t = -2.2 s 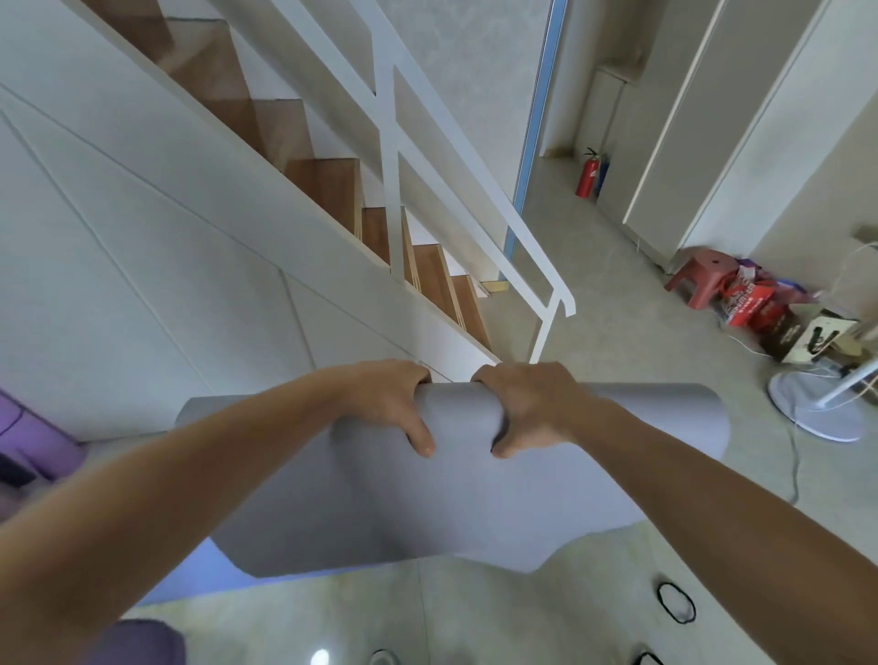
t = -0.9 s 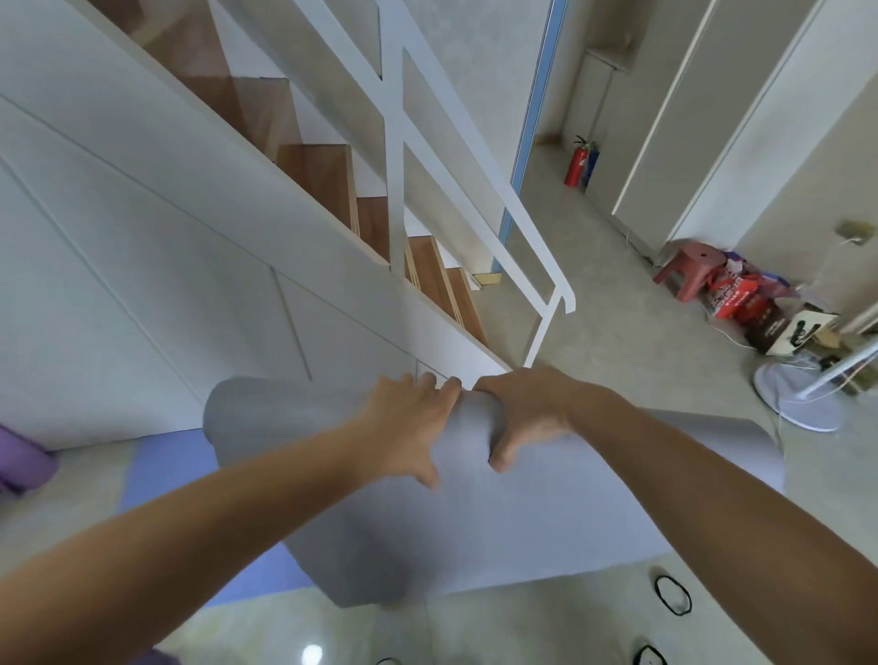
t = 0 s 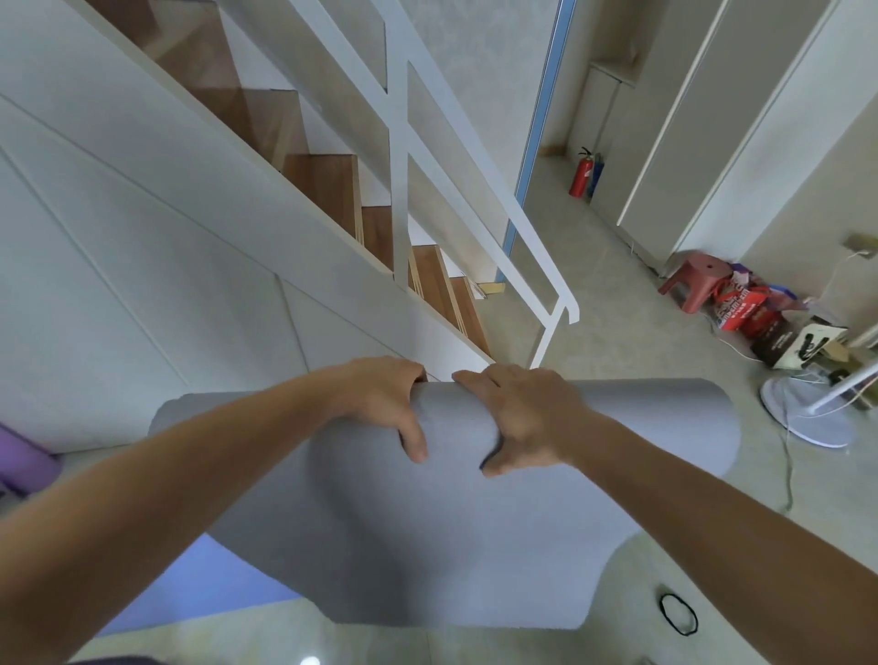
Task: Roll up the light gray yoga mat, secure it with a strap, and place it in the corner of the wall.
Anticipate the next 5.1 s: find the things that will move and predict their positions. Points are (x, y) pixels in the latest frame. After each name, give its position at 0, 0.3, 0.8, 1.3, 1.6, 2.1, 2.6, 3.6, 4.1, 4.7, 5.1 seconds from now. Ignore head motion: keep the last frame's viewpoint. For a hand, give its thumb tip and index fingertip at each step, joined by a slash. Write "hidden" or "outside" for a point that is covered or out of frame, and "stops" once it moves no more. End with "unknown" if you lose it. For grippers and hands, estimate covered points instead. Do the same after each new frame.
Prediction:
light gray yoga mat: (453, 473) (468, 473) (471, 459) (462, 453) (447, 454) (460, 467) (472, 453) (462, 452) (450, 403) (512, 348) (503, 333)
left hand: (427, 457)/(427, 401) (426, 446)/(441, 365) (428, 461)/(447, 364) (431, 469)/(438, 356) (418, 431)/(417, 353) (421, 444)/(426, 363) (428, 435)/(436, 346) (452, 453)/(435, 383) (450, 399)/(416, 336) (498, 377)/(498, 338) (525, 305)/(498, 264)
right hand: (485, 473)/(456, 376) (493, 455)/(466, 381) (494, 449)/(470, 391) (485, 450)/(453, 377) (478, 462)/(447, 343) (490, 470)/(456, 351) (495, 443)/(465, 349) (493, 440)/(450, 359) (497, 374)/(518, 361) (488, 343)/(555, 319) (507, 370)/(528, 297)

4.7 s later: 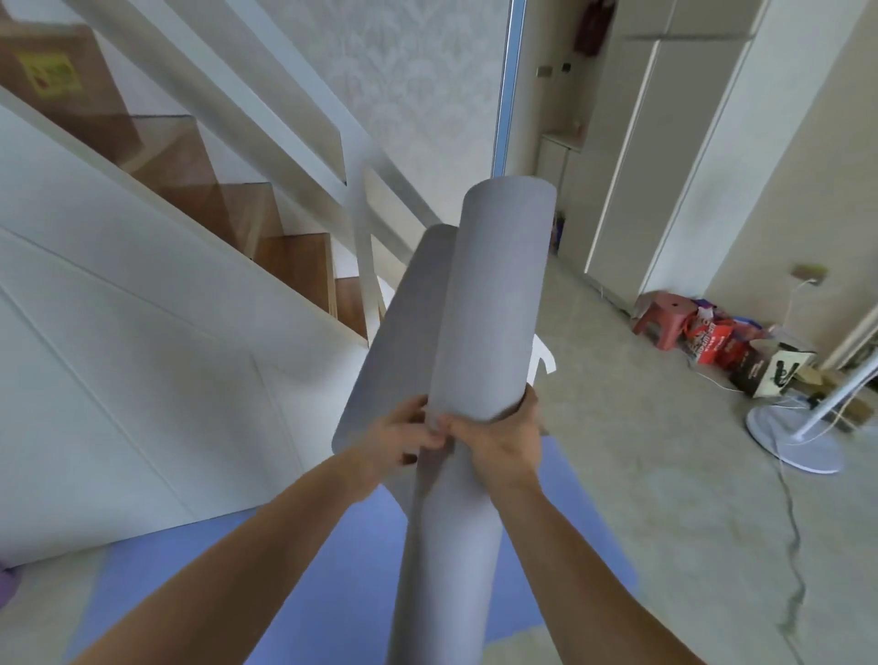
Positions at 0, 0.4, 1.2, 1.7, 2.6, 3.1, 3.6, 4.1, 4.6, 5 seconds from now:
light gray yoga mat: (466, 418) (450, 408) (429, 402) (432, 351) (443, 413) (454, 457) (496, 485) (495, 493) (499, 503) (494, 510)
left hand: (452, 451)/(453, 409) (464, 382)/(441, 342) (468, 355)/(368, 308) (497, 355)/(374, 275) (391, 336)/(423, 353) (429, 435)/(437, 447) (473, 478)/(483, 475) (473, 480)/(482, 478) (483, 493)/(491, 492) (493, 482)/(489, 487)
right hand: (442, 417)/(507, 385) (455, 445)/(477, 368) (408, 463)/(465, 356) (414, 439)/(473, 360) (440, 519)/(480, 411) (487, 428)/(477, 431) (496, 461)/(498, 467) (497, 469)/(505, 478) (493, 497)/(505, 490) (495, 506)/(498, 490)

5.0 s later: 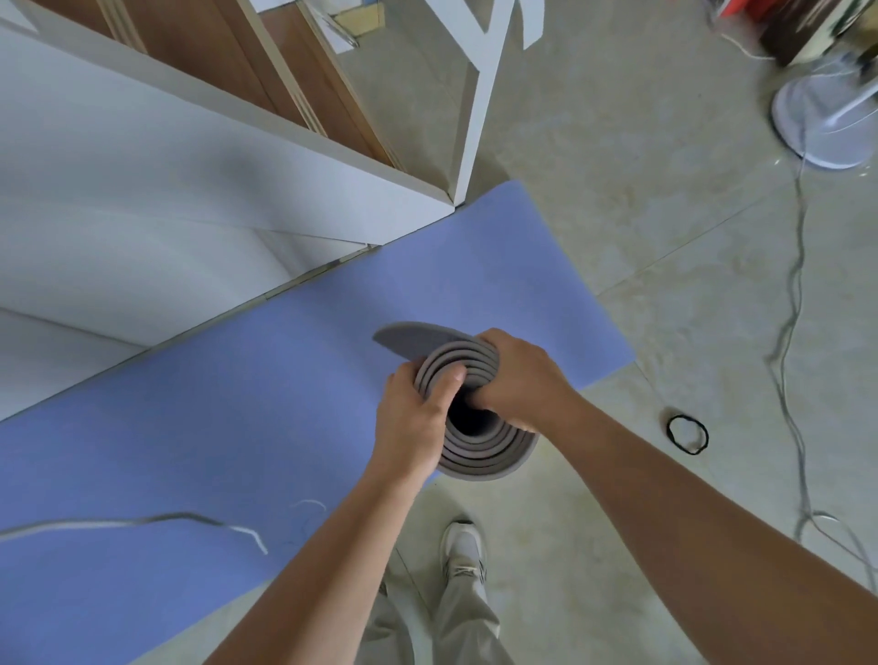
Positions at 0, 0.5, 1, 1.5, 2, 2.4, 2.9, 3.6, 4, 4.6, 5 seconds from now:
light gray yoga mat: (469, 411) (479, 409) (474, 429) (556, 404) (521, 416) (498, 410) (535, 425) (552, 424) (573, 402) (474, 364) (421, 365)
black elastic loop strap: (669, 528) (669, 528) (669, 528) (669, 528) (669, 528) (669, 528) (669, 528) (682, 509) (740, 425) (515, 245) (399, 238)
left hand: (460, 357)/(450, 365) (406, 357)/(412, 343) (509, 496)/(500, 358) (600, 483)/(626, 416) (608, 490)/(621, 451) (540, 451)/(549, 413) (543, 472)/(591, 424) (564, 460)/(601, 419) (579, 428)/(607, 373) (527, 231)/(512, 259) (421, 233)/(388, 219)
right hand: (468, 396)/(468, 353) (480, 395)/(465, 341) (522, 398)/(534, 364) (614, 490)/(670, 410) (601, 487)/(629, 449) (584, 483)/(626, 443) (588, 474)/(612, 442) (666, 507)/(662, 512) (724, 427)/(722, 426) (499, 287)/(497, 275) (408, 286)/(413, 285)

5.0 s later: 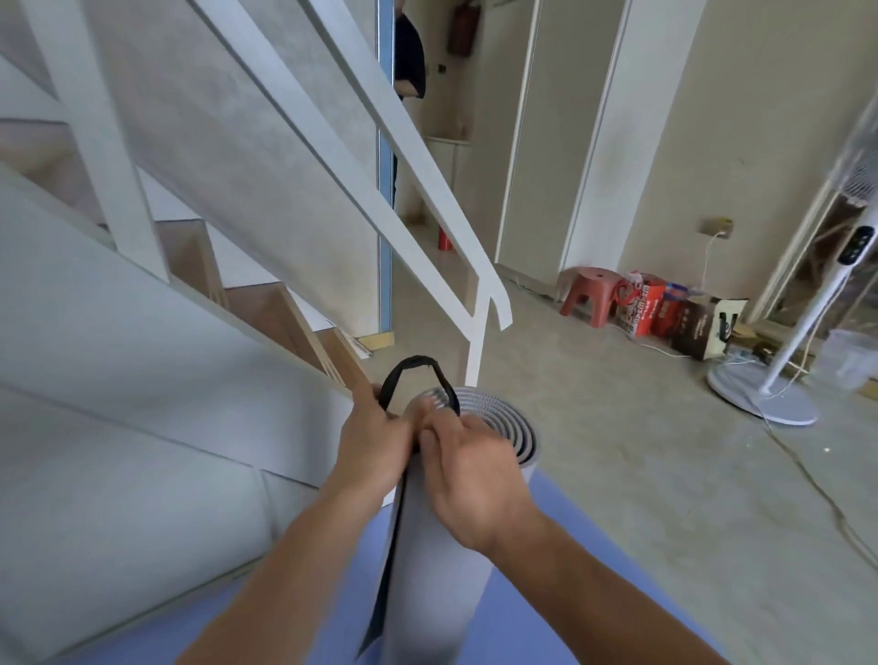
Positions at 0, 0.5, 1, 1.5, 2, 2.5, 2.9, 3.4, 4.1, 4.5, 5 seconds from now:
light gray yoga mat: (439, 555) (419, 553) (423, 535) (412, 531) (412, 558) (407, 563) (415, 560) (433, 563) (461, 563) (468, 552) (478, 539)
black elastic loop strap: (418, 377) (410, 373) (405, 418) (405, 418) (427, 467) (441, 489) (436, 488) (439, 511) (474, 491) (470, 476) (472, 498)
left hand: (437, 390)/(403, 392) (421, 414)/(390, 345) (427, 431)/(399, 451) (383, 415)/(362, 440) (406, 404)/(390, 411) (381, 420)/(369, 429) (402, 420)/(392, 421) (414, 412)/(381, 426) (499, 481)/(461, 448) (499, 456)/(466, 441) (529, 428)/(499, 409)
right hand: (426, 429)/(429, 441) (440, 388)/(428, 380) (427, 395)/(407, 404) (432, 381)/(468, 398) (399, 538)/(415, 511) (502, 572)/(494, 539) (432, 560)/(444, 520) (440, 553)/(449, 508) (524, 509)/(530, 493) (500, 487)/(496, 477) (528, 565)/(517, 541)

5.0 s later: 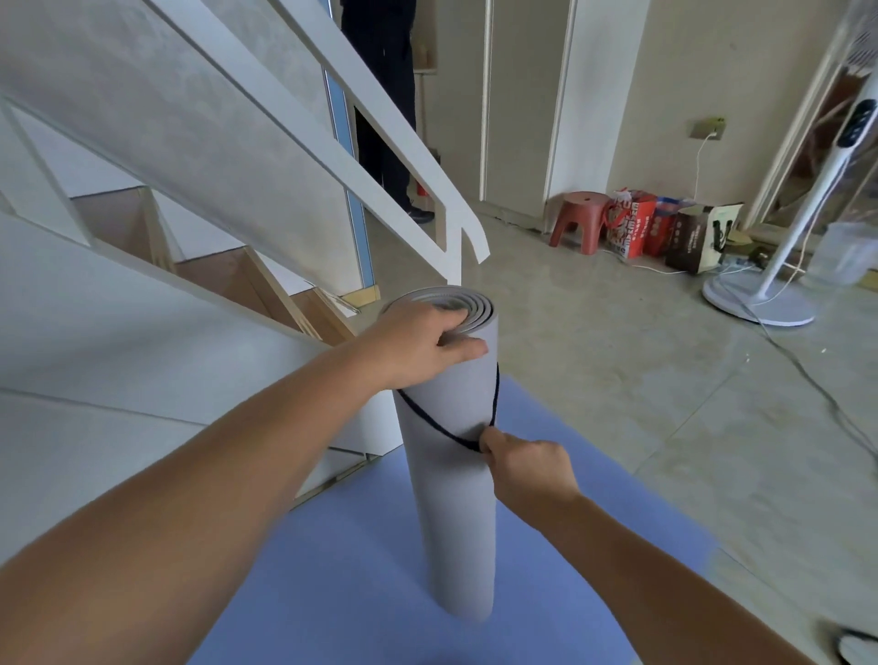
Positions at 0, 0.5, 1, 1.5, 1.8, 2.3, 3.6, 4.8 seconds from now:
light gray yoga mat: (453, 466) (470, 439) (479, 416) (488, 410) (440, 417) (408, 470) (445, 443) (432, 442)
black elastic loop strap: (451, 429) (462, 392) (475, 406) (475, 400) (434, 395) (404, 460) (440, 442) (420, 462)
left hand: (493, 348)/(465, 334) (503, 352)/(480, 321) (516, 318)/(477, 305) (498, 343)/(484, 308) (500, 306)/(444, 303) (433, 393)/(396, 334) (461, 362)/(452, 293) (471, 366)/(427, 342)
right hand: (515, 486)/(501, 465) (490, 388)/(491, 387) (516, 424)/(522, 425) (503, 409)/(510, 408) (494, 387)/(496, 393) (456, 432)/(456, 439) (477, 456)/(475, 456) (463, 456)/(460, 456)

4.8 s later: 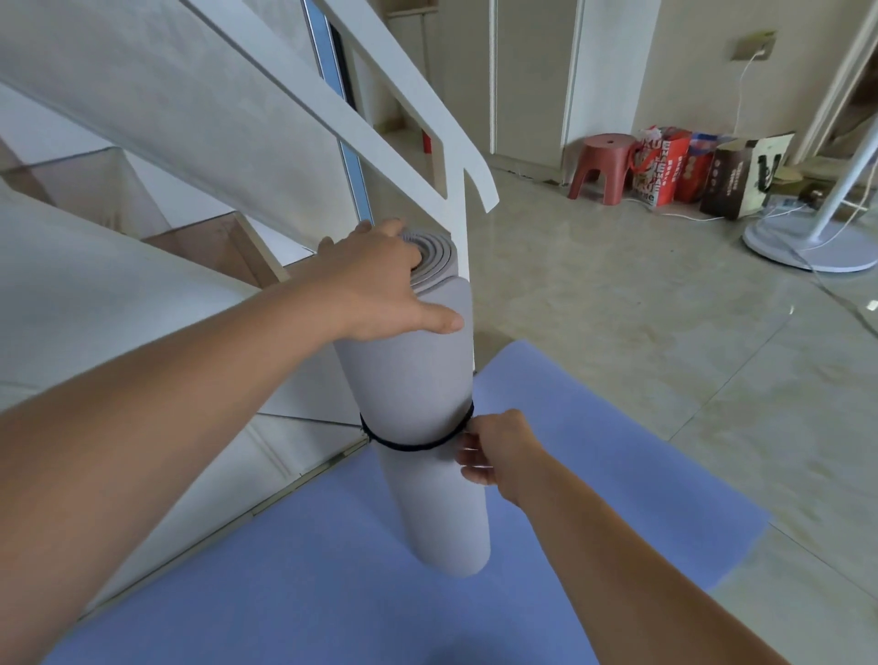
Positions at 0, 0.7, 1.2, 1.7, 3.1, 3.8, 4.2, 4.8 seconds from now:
light gray yoga mat: (423, 422) (436, 408) (388, 454) (353, 459) (377, 429) (397, 428) (404, 398) hidden
black elastic loop strap: (418, 441) (431, 438) (387, 467) (370, 486) (386, 474) (398, 473) (413, 460) hidden
left hand: (468, 325)/(415, 298) (499, 317)/(447, 296) (468, 292)/(397, 279) (381, 311)/(296, 321) (381, 312)/(351, 258) (396, 249)/(377, 239) (386, 292)/(356, 300) unknown
right hand: (468, 433)/(465, 433) (453, 444)/(453, 449) (439, 455)/(432, 459) (419, 491)/(417, 496) (459, 471)/(451, 471) (400, 422)/(423, 358) (415, 291)/(443, 265) unknown

